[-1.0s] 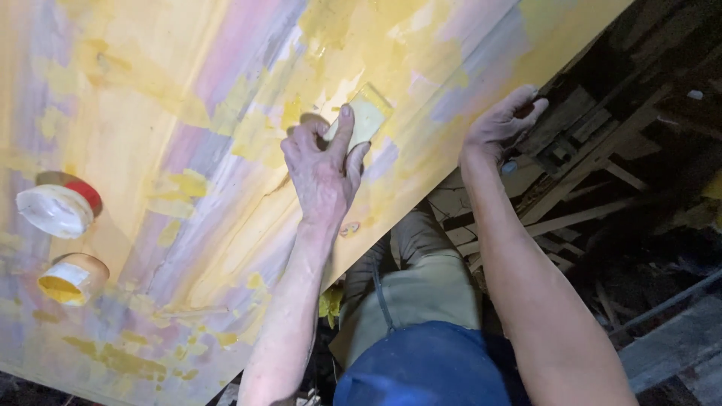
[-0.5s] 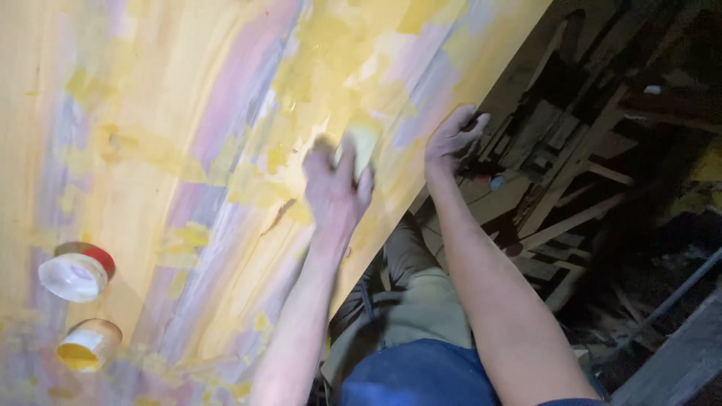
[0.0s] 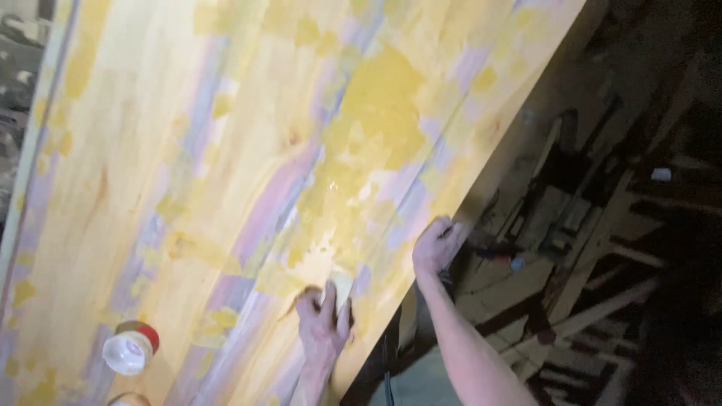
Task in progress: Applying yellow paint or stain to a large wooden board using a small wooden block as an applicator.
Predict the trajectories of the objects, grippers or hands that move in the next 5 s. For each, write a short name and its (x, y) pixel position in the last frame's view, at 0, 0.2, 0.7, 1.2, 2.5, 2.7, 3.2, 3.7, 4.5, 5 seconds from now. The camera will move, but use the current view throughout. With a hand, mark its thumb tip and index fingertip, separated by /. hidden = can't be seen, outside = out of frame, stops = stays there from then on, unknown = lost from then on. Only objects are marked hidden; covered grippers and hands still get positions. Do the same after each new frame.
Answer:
small flat pale applicator with yellow tip: (340, 286) (365, 202) (331, 234) outside outside (267, 62) outside (448, 40) outside outside
left hand: (347, 298)/(337, 308) (372, 213)/(357, 194) (341, 247)/(324, 230) (302, 403)/(298, 405) outside (279, 78)/(268, 69) outside (459, 57)/(441, 43) (494, 5)/outside outside
right hand: (447, 221)/(442, 231) (446, 217)/(439, 227) (448, 215)/(441, 227) (481, 251)/(479, 247) (539, 104)/(541, 128) (511, 117)/(530, 128) (537, 138)/(536, 112) (530, 98)/(524, 117) (555, 59)/(524, 88) (545, 62)/(528, 80)

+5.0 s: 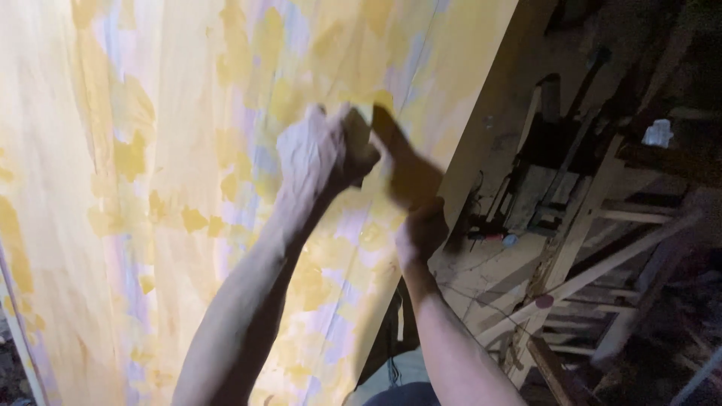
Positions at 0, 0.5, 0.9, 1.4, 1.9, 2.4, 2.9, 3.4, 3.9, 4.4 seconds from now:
small flat pale applicator with yellow tip: (357, 126) (338, 214) (345, 176) (351, 173) (338, 202) (337, 179) (341, 201) (343, 214) (335, 199) (318, 268)
left hand: (352, 141)/(349, 119) (348, 233)/(331, 200) (341, 219)/(336, 175) (353, 214)/(336, 173) (333, 219)/(331, 172) (342, 201)/(334, 172) (347, 226)/(335, 196) (350, 238)/(334, 213) (338, 234)/(327, 206) (326, 296)/(315, 263)
right hand: (430, 201)/(417, 217) (446, 201)/(425, 213) (446, 197)/(423, 212) (443, 202)/(423, 214) (445, 201)/(423, 212) (447, 198)/(423, 212) (441, 202)/(421, 214) (437, 188)/(436, 196) (440, 187)/(450, 192) (437, 191)/(443, 198)

